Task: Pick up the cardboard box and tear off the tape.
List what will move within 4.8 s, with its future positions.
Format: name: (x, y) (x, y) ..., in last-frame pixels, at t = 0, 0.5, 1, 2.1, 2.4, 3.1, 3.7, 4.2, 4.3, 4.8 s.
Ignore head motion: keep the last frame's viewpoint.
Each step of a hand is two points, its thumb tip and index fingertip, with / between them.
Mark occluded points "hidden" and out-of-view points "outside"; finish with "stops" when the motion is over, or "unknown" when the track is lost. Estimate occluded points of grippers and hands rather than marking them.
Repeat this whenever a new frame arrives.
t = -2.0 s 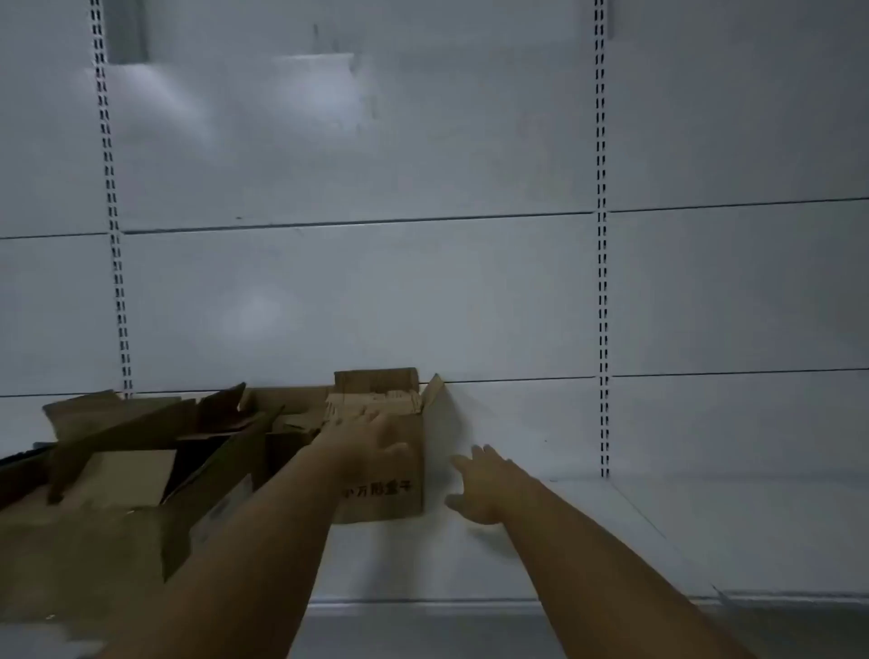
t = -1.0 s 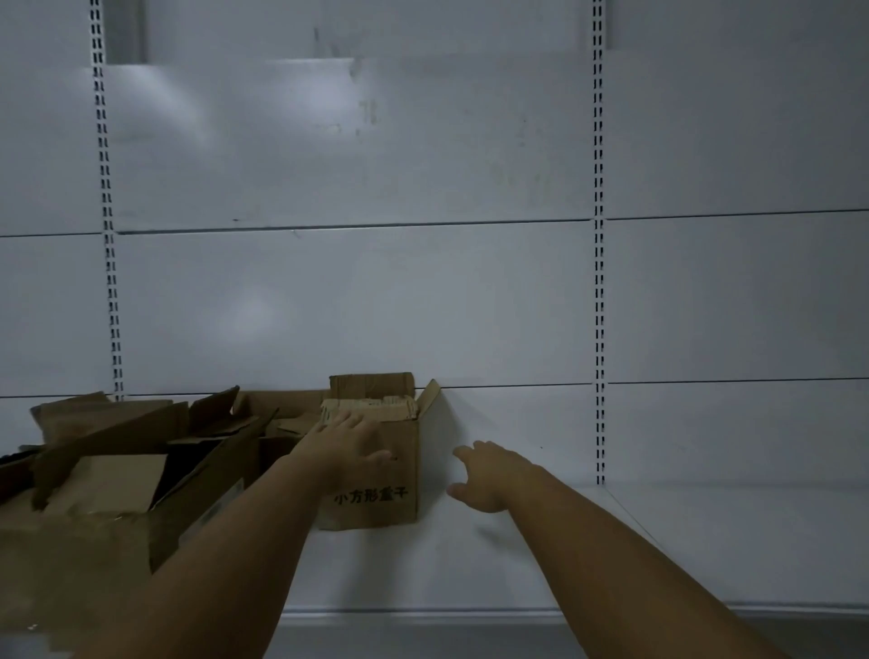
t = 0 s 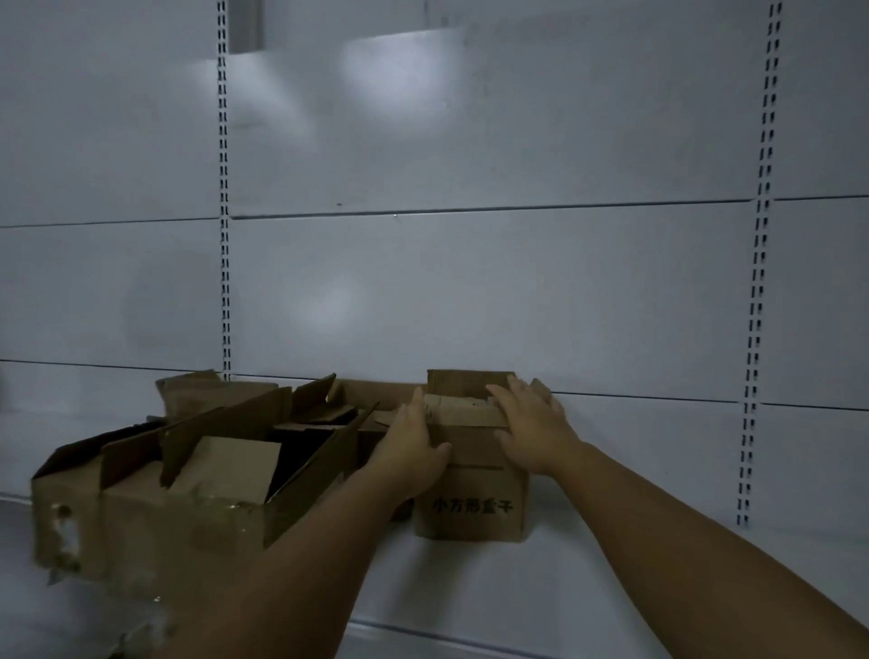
small cardboard box with Chinese print and shipping label: (472, 465) (477, 464) (529, 453) (652, 483) (641, 441) (623, 496) (635, 527) (652, 523) (651, 519) (637, 527)
piece of clear packing tape: hidden hidden hidden hidden hidden hidden (621, 434) (635, 441) (634, 441) (649, 453)
left hand: (453, 441)/(420, 381) (441, 442)/(433, 403) (429, 420)/(440, 415) (493, 449)/(485, 446) (555, 437)/(580, 482) (555, 502)/(562, 506) (549, 454)/(541, 437) (640, 522)/(620, 437) (649, 528)/(622, 436) (673, 502)/(651, 449)
right hand: (494, 428)/(489, 379) (499, 447)/(509, 391) (571, 423)/(578, 400) (717, 448)/(707, 426) (681, 459)/(665, 456) (675, 505)/(661, 505) (703, 565)/(730, 591) (659, 443)/(641, 443) (667, 434)/(646, 441) (655, 434)/(642, 429)

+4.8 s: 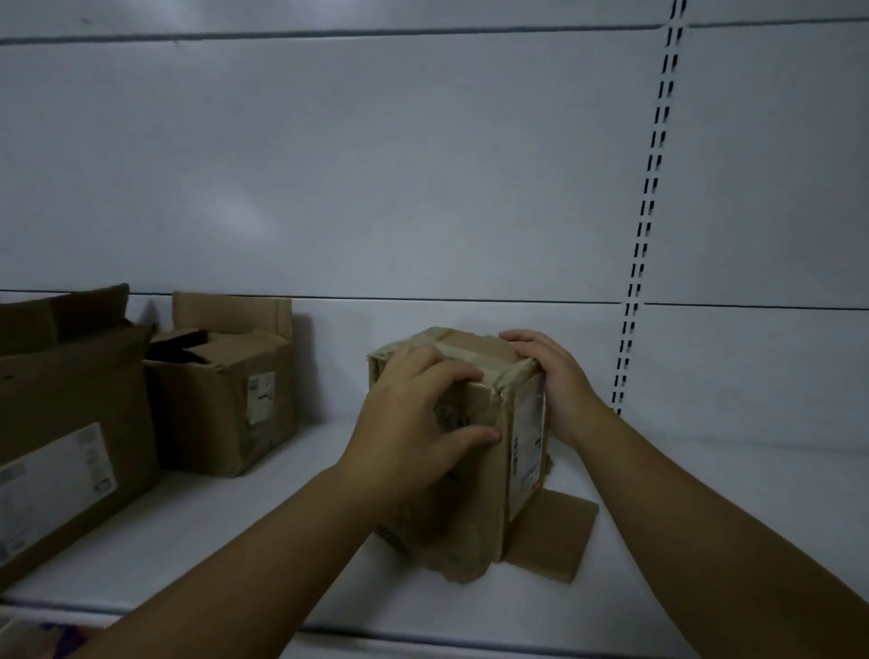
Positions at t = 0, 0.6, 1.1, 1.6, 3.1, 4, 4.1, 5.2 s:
small cardboard box with Chinese print and shipping label: (468, 455) (449, 446) (442, 438) (440, 430) (443, 430) (471, 433) stops
piece of clear packing tape: (492, 367) (500, 359) (480, 359) (479, 361) (438, 354) (454, 349) stops
left hand: (498, 428)/(483, 363) (465, 413)/(488, 364) (466, 438)/(471, 357) (468, 435)/(469, 364) (387, 388)/(405, 384) (488, 411)/(463, 359) (497, 397)/(465, 360) (470, 404)/(452, 363)
right hand: (512, 344)/(496, 339) (523, 332)/(534, 301) (491, 407)/(493, 382) (497, 367)/(499, 381) (503, 352)/(474, 352) (476, 387)/(474, 364) (496, 380)/(477, 357) (496, 380)/(482, 360)

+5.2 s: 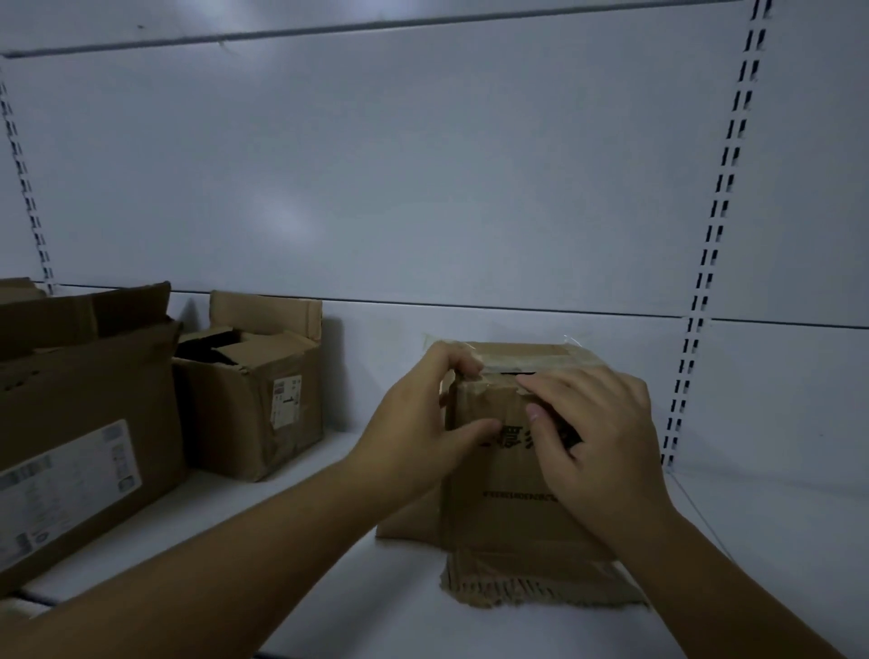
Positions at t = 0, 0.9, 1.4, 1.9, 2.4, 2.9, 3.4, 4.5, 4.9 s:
small cardboard box with Chinese print and shipping label: (509, 462) (519, 450) (488, 457) (475, 470) (479, 465) (480, 455) (477, 456) (492, 463) (483, 461)
piece of clear packing tape: (489, 363) (488, 369) (480, 371) (487, 374) (488, 377) (505, 376) (498, 369) (491, 367) (478, 368)
left hand: (504, 426)/(485, 379) (481, 370)/(493, 379) (483, 337)/(494, 364) (468, 383)/(498, 341) (493, 443)/(503, 333) (482, 358)/(511, 371) (483, 341)/(500, 373) (493, 402)/(479, 403) (475, 392)/(473, 407)
right hand: (535, 400)/(518, 377) (559, 396)/(540, 386) (468, 412)/(498, 393) (519, 439)/(532, 413) (516, 411)/(510, 393) (508, 382)/(518, 399) (517, 381)/(526, 406) (510, 378)/(534, 421) (505, 379)/(527, 419)

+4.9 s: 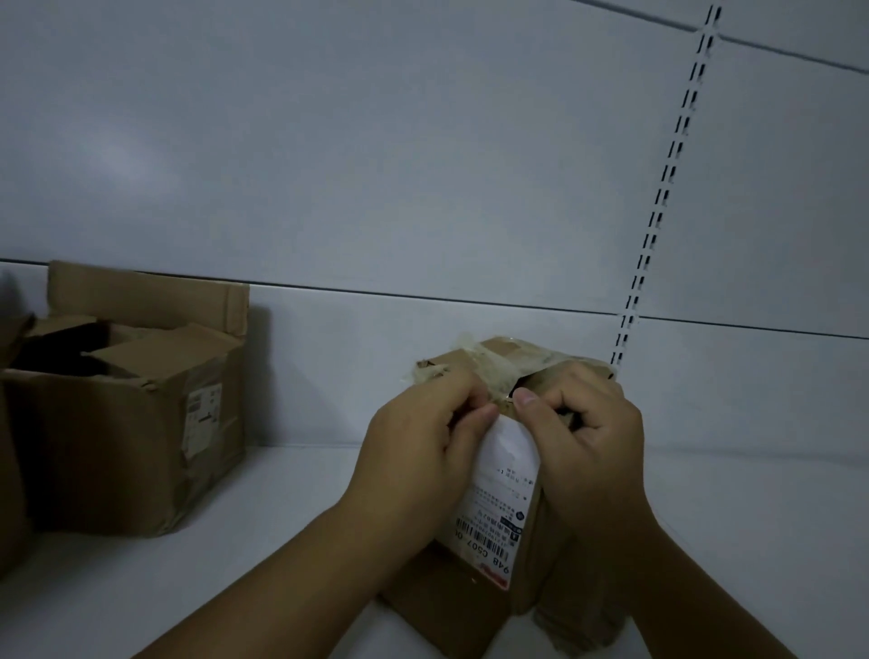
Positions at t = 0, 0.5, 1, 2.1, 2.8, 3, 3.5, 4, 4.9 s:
small cardboard box with Chinese print and shipping label: (505, 478) (498, 479) (499, 477) (503, 480) (523, 473) (536, 480) (535, 478) (540, 479) (592, 507)
piece of clear packing tape: (496, 375) (497, 374) (507, 370) (481, 377) (530, 380) (551, 396) (561, 398) (577, 391) (626, 429)
left hand: (495, 403)/(489, 419) (477, 392)/(477, 411) (505, 388)/(483, 412) (495, 409)/(483, 389) (486, 454)/(501, 367) (529, 426)/(536, 397) (540, 450)/(506, 414) (544, 454)/(536, 416) (571, 484)/(699, 389)
right hand: (522, 386)/(538, 427) (526, 385)/(539, 430) (511, 417)/(522, 426) (514, 409)/(528, 428) (583, 433)/(568, 414) (585, 392)/(579, 359) (556, 393)/(581, 435) (583, 377)/(622, 404) (696, 473)/(585, 363)

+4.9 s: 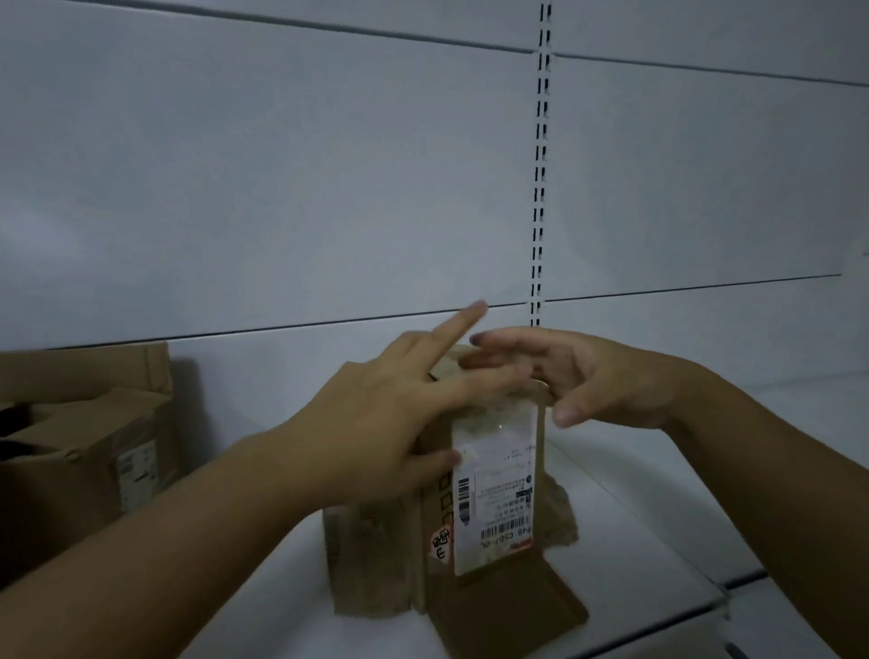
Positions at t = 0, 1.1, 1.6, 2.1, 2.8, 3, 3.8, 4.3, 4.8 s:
small cardboard box with Chinese print and shipping label: (475, 476) (460, 482) (461, 480) (460, 484) (454, 482) (463, 480) (457, 486) (436, 485) (436, 484)
piece of clear packing tape: (494, 405) (459, 375) (461, 394) (467, 392) (449, 384) (442, 384) (419, 386) (411, 393) (417, 384)
left hand: (468, 460)/(533, 362) (455, 336)/(469, 372) (442, 433)/(487, 417) (460, 408)/(465, 399) (481, 329)/(504, 340) (494, 423)/(470, 409) (440, 434)/(422, 444) (409, 419)/(406, 437) (412, 400)/(409, 409)
right hand: (546, 429)/(471, 355) (480, 462)/(461, 364) (481, 456)/(463, 353) (487, 453)/(462, 365) (480, 452)/(456, 373) (471, 450)/(457, 379) (442, 448)/(458, 423) (441, 455)/(459, 431) (439, 455)/(454, 429)

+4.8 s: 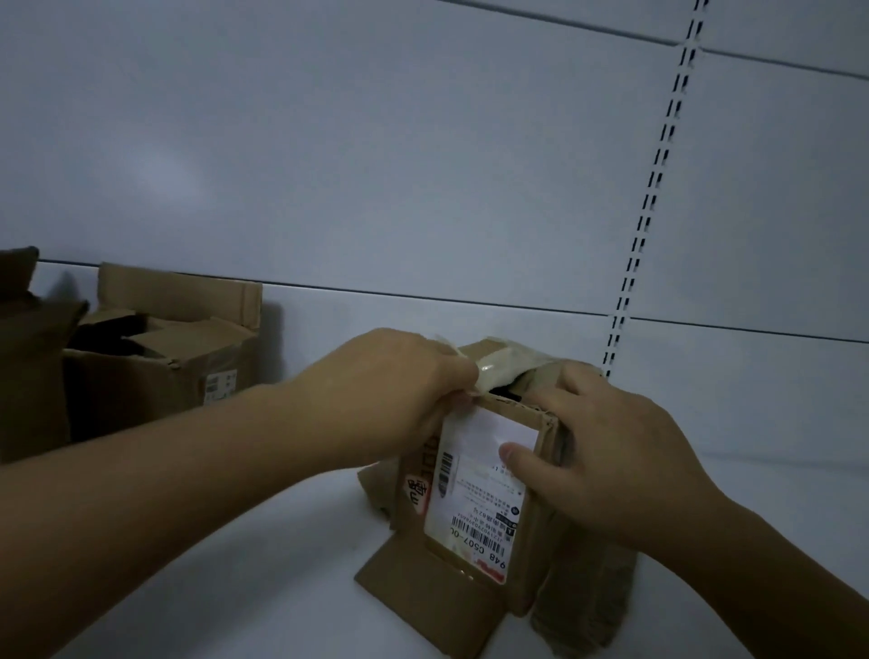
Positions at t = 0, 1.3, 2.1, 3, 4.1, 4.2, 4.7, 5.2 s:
small cardboard box with Chinese print and shipping label: (486, 473) (472, 468) (473, 464) (452, 467) (467, 480) (465, 481) (462, 482) (469, 476)
piece of clear packing tape: (486, 370) (458, 374) (474, 367) (455, 360) (434, 422) (434, 419) (325, 419) (470, 306)
left hand: (479, 384)/(472, 393) (464, 407)/(439, 359) (459, 403)/(452, 380) (421, 395)/(448, 377) (426, 436)/(438, 425) (419, 435)/(428, 431) (330, 383)/(331, 389) (450, 317)/(458, 272)
right hand: (497, 444)/(513, 424) (462, 339)/(463, 362) (491, 312)/(485, 335) (459, 329)/(462, 345) (446, 392)/(440, 342) (445, 393)/(440, 343) (445, 387)/(436, 347) (499, 283)/(463, 324)

